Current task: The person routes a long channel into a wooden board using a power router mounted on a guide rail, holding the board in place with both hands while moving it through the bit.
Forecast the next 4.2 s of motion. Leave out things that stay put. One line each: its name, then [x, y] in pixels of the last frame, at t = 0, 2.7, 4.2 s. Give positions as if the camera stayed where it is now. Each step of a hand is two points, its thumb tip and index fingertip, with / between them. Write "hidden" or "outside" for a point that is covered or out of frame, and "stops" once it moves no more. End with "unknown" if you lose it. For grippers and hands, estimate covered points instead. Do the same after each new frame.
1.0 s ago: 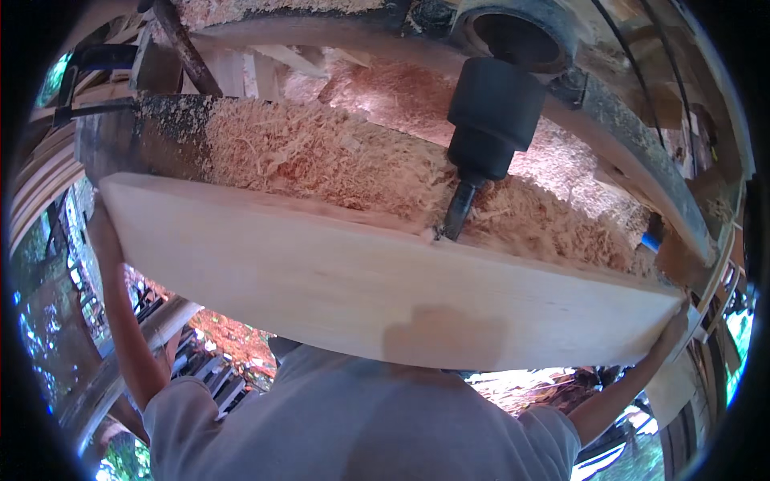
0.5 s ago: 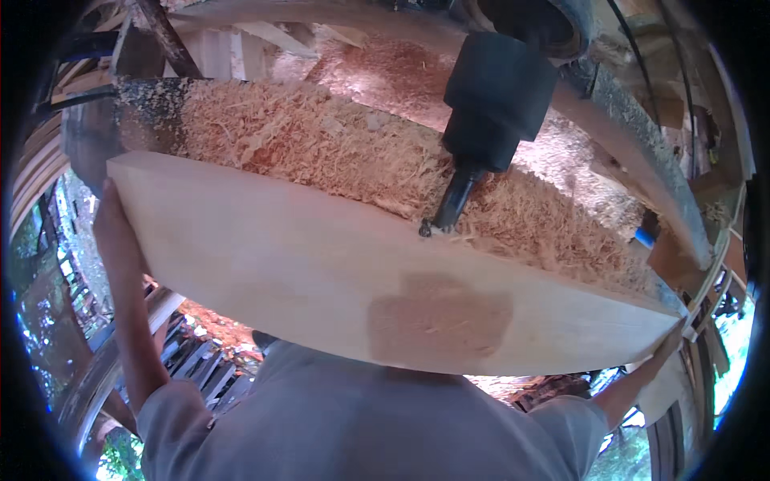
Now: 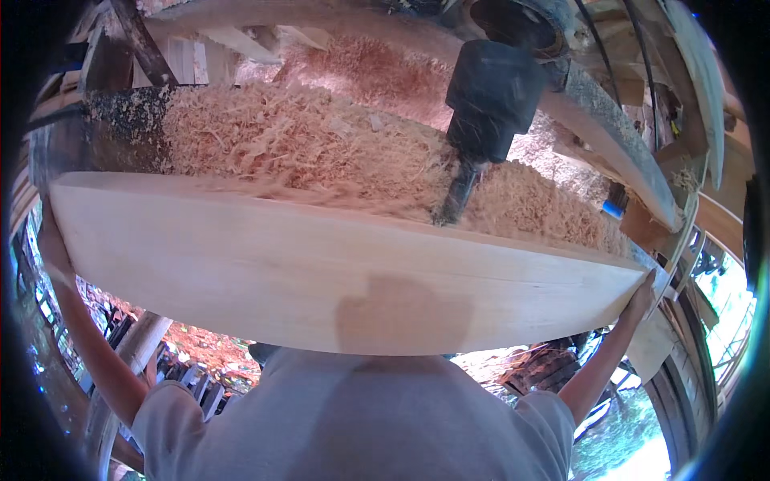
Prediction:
pale wooden board with routed groove: [343, 277] [317, 269] [348, 269]
right hand: [653, 268]/[637, 273] [611, 270]/[617, 265] [650, 273]/[637, 276]

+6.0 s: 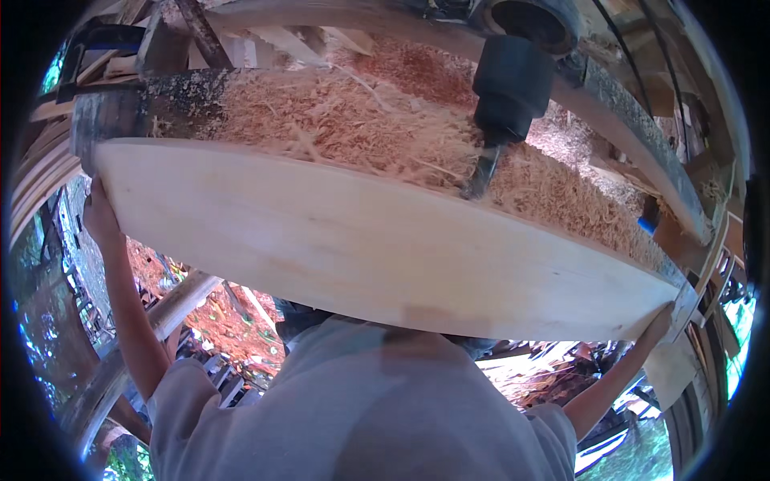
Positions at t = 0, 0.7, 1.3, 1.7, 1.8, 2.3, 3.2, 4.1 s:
pale wooden board with routed groove: [373, 250] [367, 289] [385, 287] [388, 265] [389, 265] [382, 262] [383, 248] [402, 262]
left hand: [101, 173]/[111, 180] [107, 213]/[114, 209] [139, 201]/[150, 205] [155, 193]/[149, 181] [155, 190]/[156, 184] [158, 193]/[156, 193] [100, 174]/[104, 173] [102, 205]/[106, 202]
right hand: [672, 303]/[662, 305] [671, 307]/[664, 313] [680, 317]/[672, 324] stops

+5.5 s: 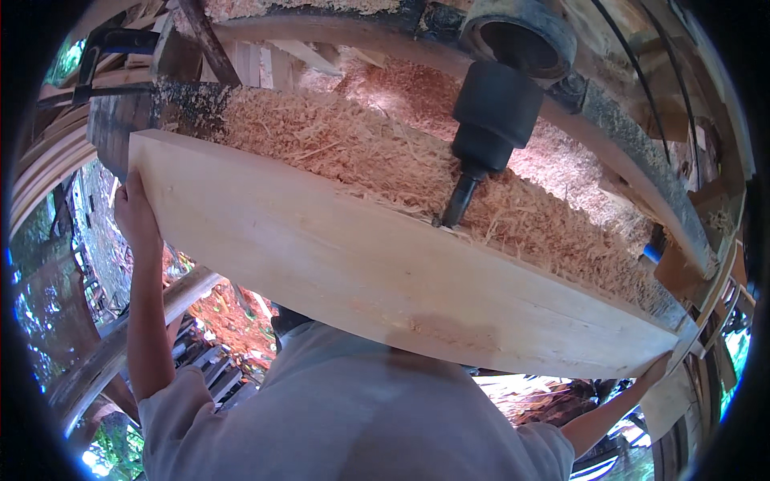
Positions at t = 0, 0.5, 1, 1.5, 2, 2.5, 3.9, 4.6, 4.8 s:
pale wooden board with routed groove: [379, 274] [379, 295] [372, 322] [365, 318] [369, 311] [365, 313] [385, 283] [361, 258] [353, 246]
left hand: [134, 168]/[145, 181] [139, 184]/[149, 198] [143, 227]/[161, 232] [142, 232]/[152, 225] [141, 220]/[146, 213] [136, 217]/[149, 211] [149, 190]/[154, 184] [111, 166]/[109, 161] [109, 160]/[108, 155]
right hand: [672, 353]/[665, 351] [668, 357]/[661, 358] [672, 354]/[661, 355] [674, 353]/[666, 356] [673, 354]/[666, 354] [673, 355]/[664, 356] [676, 349]/[674, 348] [654, 333]/[642, 334] [635, 330]/[615, 333]

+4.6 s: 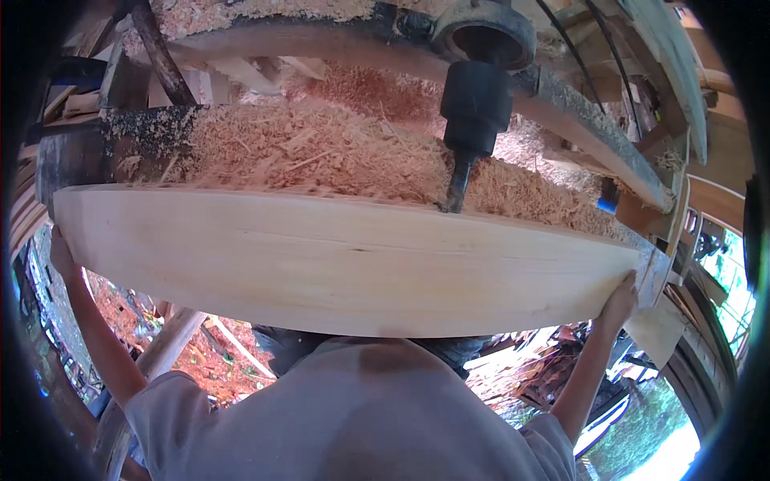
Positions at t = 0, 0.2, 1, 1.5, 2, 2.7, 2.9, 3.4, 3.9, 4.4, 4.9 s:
pale wooden board with routed groove: [355, 267] [339, 258] [355, 217] [400, 201] [359, 228] [167, 269] [120, 284] [122, 253] [128, 331] [130, 319] [131, 327]
left hand: [63, 228]/[60, 222] [60, 222]/[58, 217] [98, 212]/[101, 209] [145, 227]/[133, 224] [128, 226]/[111, 229] [162, 315]/[149, 317] [275, 361]/[247, 353] [313, 336]/[271, 318] [301, 386]/[242, 386] [292, 376]/[235, 393] [302, 392]/[217, 376]
right hand: [632, 269]/[620, 273] [615, 269]/[597, 277] [644, 254]/[637, 260] [630, 254]/[626, 261] [609, 292]/[608, 299] [392, 403]/[387, 360] [344, 389]/[317, 349] [307, 313]/[299, 296] [288, 414]/[289, 395] [296, 347]/[287, 339] [295, 309]/[295, 306]

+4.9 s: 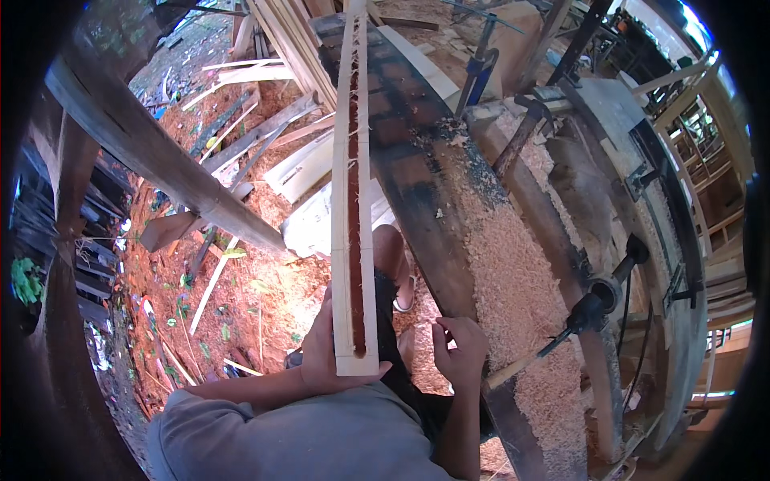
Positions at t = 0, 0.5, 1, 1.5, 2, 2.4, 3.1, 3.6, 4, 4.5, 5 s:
pale wooden board with routed groove: [353, 192] [340, 187] [313, 140] [315, 129] [327, 112] [389, 56] [335, 66] [324, 44] [373, 26] [408, 34] [431, 51]
left hand: [385, 368]/[347, 293] [358, 365]/[323, 289] [272, 301]/[250, 248] [259, 253]/[224, 241] [259, 237]/[239, 227] [325, 162]/[301, 147] [250, 152]/[228, 147] [249, 73]/[230, 70] [315, 15]/[292, 10] [398, 15]/[365, 10] [441, 52]/[414, 37]
right hand: [437, 324]/[440, 323] [435, 328]/[438, 324] [434, 328]/[437, 325] [436, 326]/[440, 323] [426, 328]/[431, 326] [416, 316]/[424, 318] [425, 331]/[431, 329] [434, 331]/[436, 326] stops

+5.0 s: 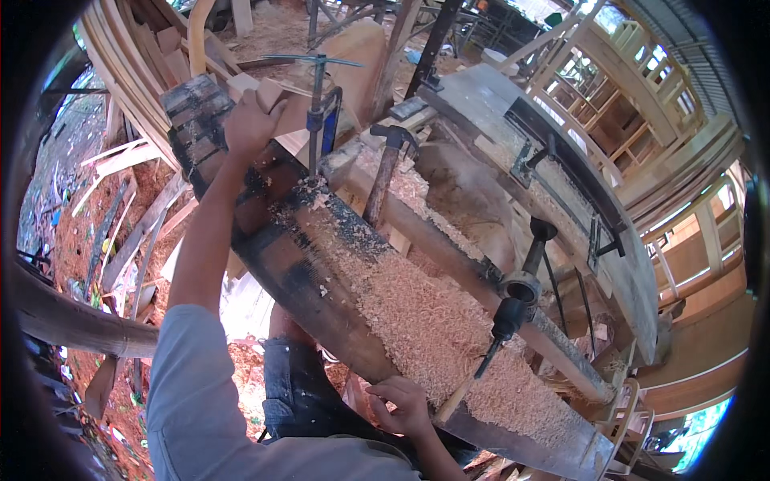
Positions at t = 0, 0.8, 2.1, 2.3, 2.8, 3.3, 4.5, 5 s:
pale wooden board with routed groove: [274, 106] [256, 109] stops
plain pale wooden board: hidden hidden hidden hidden hidden hidden [240, 159] [269, 263]
left hand: [285, 104]/[256, 94] [264, 130]/[257, 133] [356, 19]/[344, 11] [356, 15]/[351, 15] outside [358, 32]/[345, 25] [168, 277]/[138, 254] [302, 396]/[257, 377]
right hand: [371, 395]/[371, 388] [368, 396]/[369, 390] [370, 401]/[373, 389] [369, 403]/[373, 388] [365, 409]/[372, 395] [363, 409]/[370, 389] [373, 399]/[376, 384] [338, 407]/[344, 375]

